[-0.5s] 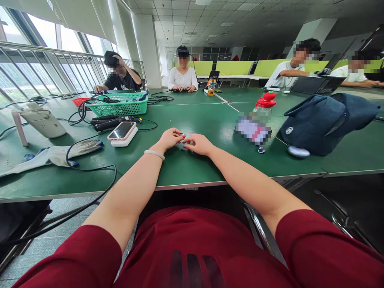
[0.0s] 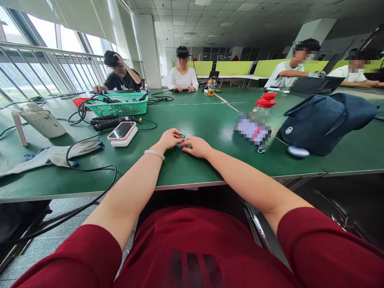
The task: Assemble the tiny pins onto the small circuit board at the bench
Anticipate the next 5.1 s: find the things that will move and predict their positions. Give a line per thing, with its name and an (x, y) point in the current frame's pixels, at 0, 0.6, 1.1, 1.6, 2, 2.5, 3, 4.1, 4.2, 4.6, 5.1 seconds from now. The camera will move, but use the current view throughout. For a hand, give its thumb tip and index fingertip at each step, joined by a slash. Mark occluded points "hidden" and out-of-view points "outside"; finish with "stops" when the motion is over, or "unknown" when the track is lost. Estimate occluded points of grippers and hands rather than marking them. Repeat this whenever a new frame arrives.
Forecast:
right hand: (182, 149)/(181, 148) (190, 136)/(187, 137) (189, 136)/(187, 137) (189, 137)/(186, 133) (189, 138)/(183, 135) (189, 137)/(185, 136) (188, 137)/(185, 135) (189, 150)/(189, 151) (190, 149)/(188, 150) (189, 151)/(190, 150) (191, 147)/(191, 148)

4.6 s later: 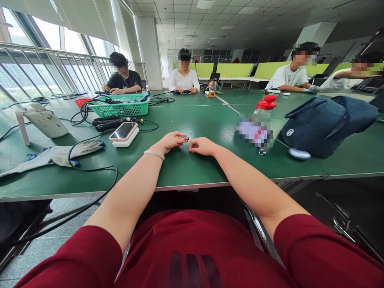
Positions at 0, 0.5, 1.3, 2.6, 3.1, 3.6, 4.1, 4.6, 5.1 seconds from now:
small circuit board: (185, 138) (186, 140) (187, 142) (187, 140) (182, 137) (176, 136) hidden hidden hidden
left hand: (188, 141)/(186, 137) (190, 144)/(186, 139) (189, 146)/(186, 141) (191, 142)/(192, 140) (186, 140)/(185, 135) (176, 138)/(177, 135) (171, 141)/(173, 137) (169, 140)/(171, 137) (169, 137)/(171, 136)
right hand: (190, 152)/(190, 152) (192, 148)/(191, 149) (191, 140)/(190, 142) (186, 145)/(190, 145) (188, 141)/(191, 145) (188, 144)/(192, 147) stops

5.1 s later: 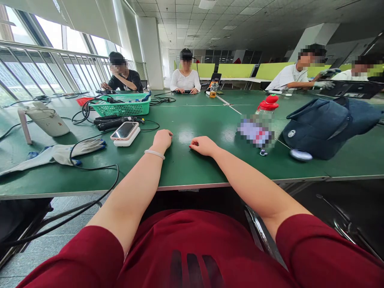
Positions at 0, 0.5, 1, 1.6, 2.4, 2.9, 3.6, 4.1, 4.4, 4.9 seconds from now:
left hand: (170, 137)/(172, 135) (170, 137)/(172, 135) (171, 138)/(172, 137) (173, 140)/(174, 138) (175, 141)/(176, 139) (177, 141)/(178, 140) (179, 141)/(179, 140) (180, 141)/(179, 139) (180, 142)/(178, 138) (177, 137)/(178, 140)

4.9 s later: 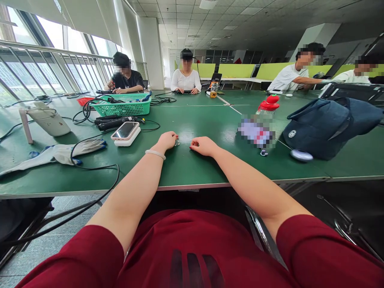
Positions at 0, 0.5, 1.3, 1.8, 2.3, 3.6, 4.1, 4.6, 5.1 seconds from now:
left hand: (177, 137)/(178, 140) (193, 141)/(191, 144) (189, 139)/(189, 143) (187, 138)/(187, 141) (189, 141)/(187, 145) (182, 135)/(183, 137) (184, 137)/(184, 139) (185, 140)/(185, 142) (186, 140)/(186, 142)
right hand: (191, 147)/(192, 149) (191, 147)/(192, 148) (188, 148)/(187, 147) (188, 149)/(187, 148) (189, 149)/(188, 147) (184, 153)/(180, 146) (187, 149)/(184, 151) (188, 148)/(186, 150) (189, 147)/(187, 150)

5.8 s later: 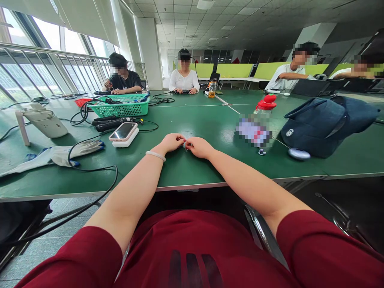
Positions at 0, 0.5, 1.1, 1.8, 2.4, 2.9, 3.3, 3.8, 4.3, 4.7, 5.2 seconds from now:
right hand: (188, 146)/(186, 150) (187, 147)/(186, 150) (187, 146)/(187, 149) (188, 143)/(187, 145) (188, 142)/(187, 144) (189, 141)/(188, 143) (189, 140)/(189, 143) (189, 140)/(188, 142) (187, 140)/(188, 141) (188, 141)/(188, 142) (188, 146)/(187, 146)

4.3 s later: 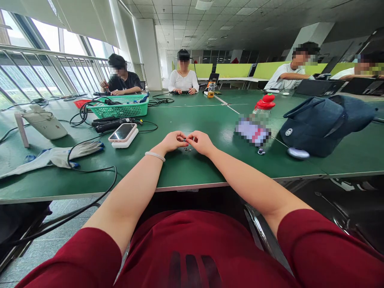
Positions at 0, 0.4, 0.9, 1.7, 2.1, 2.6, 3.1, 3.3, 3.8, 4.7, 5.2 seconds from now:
left hand: (188, 146)/(185, 140) (188, 147)/(185, 140) (185, 147)/(183, 141) (185, 146)/(182, 141) (187, 145)/(182, 139) (189, 139)/(181, 137) (186, 138)/(180, 136) (187, 140)/(180, 137) (185, 144)/(181, 139) (186, 150)/(184, 143) (186, 146)/(182, 141)
right hand: (187, 140)/(187, 142) (187, 142)/(188, 142) (187, 147)/(187, 146) (186, 147)/(187, 148) (189, 140)/(188, 142) (188, 137)/(187, 139) (183, 148)/(187, 147) (185, 150)/(186, 150) (184, 149)/(185, 150) (187, 142)/(186, 145) (188, 149)/(189, 149)

